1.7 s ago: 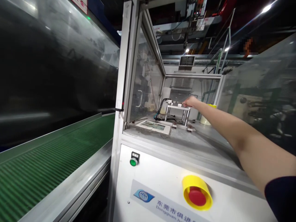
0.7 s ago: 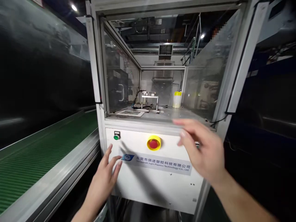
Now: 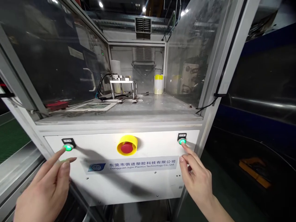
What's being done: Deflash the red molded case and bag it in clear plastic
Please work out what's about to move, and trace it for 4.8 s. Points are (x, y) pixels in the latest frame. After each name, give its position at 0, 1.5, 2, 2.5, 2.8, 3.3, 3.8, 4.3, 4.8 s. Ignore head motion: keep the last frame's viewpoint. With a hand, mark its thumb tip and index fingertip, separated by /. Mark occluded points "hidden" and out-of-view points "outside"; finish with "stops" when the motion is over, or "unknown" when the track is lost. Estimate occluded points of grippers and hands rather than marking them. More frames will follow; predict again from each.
red and black molded case: (56, 105) hidden outside hidden hidden hidden hidden hidden hidden

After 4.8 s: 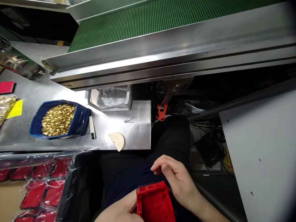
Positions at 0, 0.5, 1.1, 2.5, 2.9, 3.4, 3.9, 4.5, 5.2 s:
red and black molded case: (155, 204) (157, 209) (156, 209) (156, 208) (156, 207) (154, 205) (139, 207) (134, 208) (142, 205)
metal nail clipper: (129, 120) (129, 120) (129, 120) (129, 120) (129, 120) (129, 120) (131, 122) (150, 129) (140, 181)
left hand: outside/(164, 199) outside outside outside outside/(163, 220) outside/(171, 201) (117, 205)/(144, 170) (117, 211)/(143, 170) (137, 200)/(146, 168)
right hand: (161, 166)/(152, 174) (158, 164)/(157, 187) (159, 162)/(158, 184) (163, 163)/(160, 183) (165, 172)/(149, 184) (176, 177)/(158, 176) (134, 125)/(132, 122) (147, 135)/(147, 132) (145, 188)/(136, 181)

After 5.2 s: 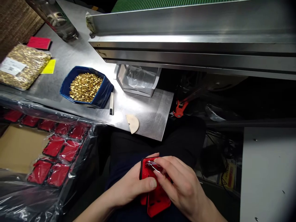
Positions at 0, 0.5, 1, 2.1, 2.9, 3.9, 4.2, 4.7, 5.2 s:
red and black molded case: (154, 188) (156, 192) (156, 188) (154, 188) (154, 162) (154, 167) (155, 168) (153, 151) (155, 156)
metal nail clipper: (154, 166) (155, 168) (157, 164) (160, 126) (152, 118) stops
left hand: (153, 182)/(159, 156) (159, 187)/(160, 156) (153, 181)/(160, 154) (147, 179)/(160, 154) (154, 148)/(155, 143) (156, 157)/(163, 154) (155, 149)/(163, 156) (148, 140)/(155, 139) (153, 151)/(159, 139)
right hand: (159, 174)/(153, 165) (162, 175)/(154, 166) (165, 172)/(156, 164) (159, 129)/(160, 123) (156, 182)/(154, 182) (155, 164)/(152, 168) (160, 155)/(160, 173) (154, 162)/(153, 164) (155, 155)/(153, 155)

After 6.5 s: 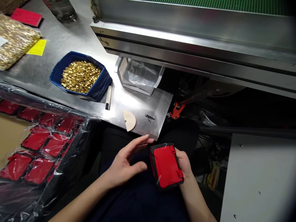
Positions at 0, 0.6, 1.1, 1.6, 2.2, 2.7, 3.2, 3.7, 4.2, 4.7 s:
red and black molded case: (166, 165) (119, 169) (123, 161) (126, 159) (126, 159) (126, 160) (126, 159) stops
beige half-round sponge: (130, 121) (125, 120) (134, 142) (126, 162) (128, 163) (131, 162) (130, 162) (129, 161) (130, 160) (130, 154)
left hand: (148, 168)/(149, 136) (111, 151)/(129, 144) (119, 141)/(132, 142) (125, 140)/(135, 143) stops
right hand: (167, 148)/(166, 150) (127, 127)/(134, 122) (138, 146)/(139, 143) (130, 163)/(135, 163) (131, 163)/(137, 163) (134, 164)/(137, 164) (133, 163)/(137, 164) (131, 162)/(136, 163) (132, 161)/(136, 161) (131, 159)/(133, 159)

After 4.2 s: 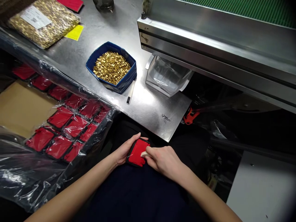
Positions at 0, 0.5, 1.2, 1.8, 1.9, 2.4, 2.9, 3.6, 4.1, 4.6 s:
red and black molded case: (138, 152) (137, 152) (137, 151) (137, 148) (137, 147) (138, 152) (140, 152) (146, 154) (158, 158) (144, 143)
beige half-round sponge: (144, 154) (144, 148) (143, 133) (150, 112) stops
orange air blow gun: (191, 116) (191, 116) (191, 116) (191, 117) (190, 117) (190, 126) (169, 158) (186, 147) (181, 151) (189, 125)
left hand: (141, 133)/(147, 139) (140, 133)/(147, 139) (140, 131)/(145, 141) (136, 133)/(147, 138) (136, 132)/(148, 139) (135, 135)/(145, 136) (140, 137)/(146, 137) (149, 166)/(151, 133) (151, 168)/(167, 139) (142, 130)/(155, 133)
right hand: (146, 155)/(149, 156) (146, 153)/(147, 153) (144, 134)/(147, 135) (197, 121)/(194, 114) (195, 122)/(190, 113) (192, 126)/(189, 119) (176, 161)/(176, 156) (196, 153)/(196, 153) (190, 153)/(191, 152) (193, 120)/(187, 118)

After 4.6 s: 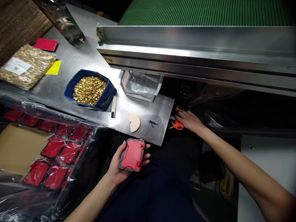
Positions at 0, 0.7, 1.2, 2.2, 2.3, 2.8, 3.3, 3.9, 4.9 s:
red and black molded case: (133, 155) (141, 153) (136, 151) (166, 163) (167, 162) (161, 138) (151, 129) stops
orange air blow gun: (178, 125) (180, 113) stops
clear plastic bag: hidden hidden hidden hidden hidden hidden hidden (141, 87) (145, 98)
left hand: (127, 142)/(142, 142) (134, 138)/(150, 140) (133, 138)/(148, 140) (157, 176)/(159, 156) (155, 173)/(156, 153) (147, 146)/(146, 143) (144, 112)/(143, 110) (147, 79)/(144, 77) (143, 97)/(140, 108)
right hand: (181, 119)/(176, 117) (193, 127)/(195, 121) (180, 153)/(179, 140) (183, 150)/(171, 146) (184, 151)/(172, 146) (171, 147)/(164, 140) (157, 141)/(151, 132) (176, 154)/(173, 149) (152, 114)/(152, 112)

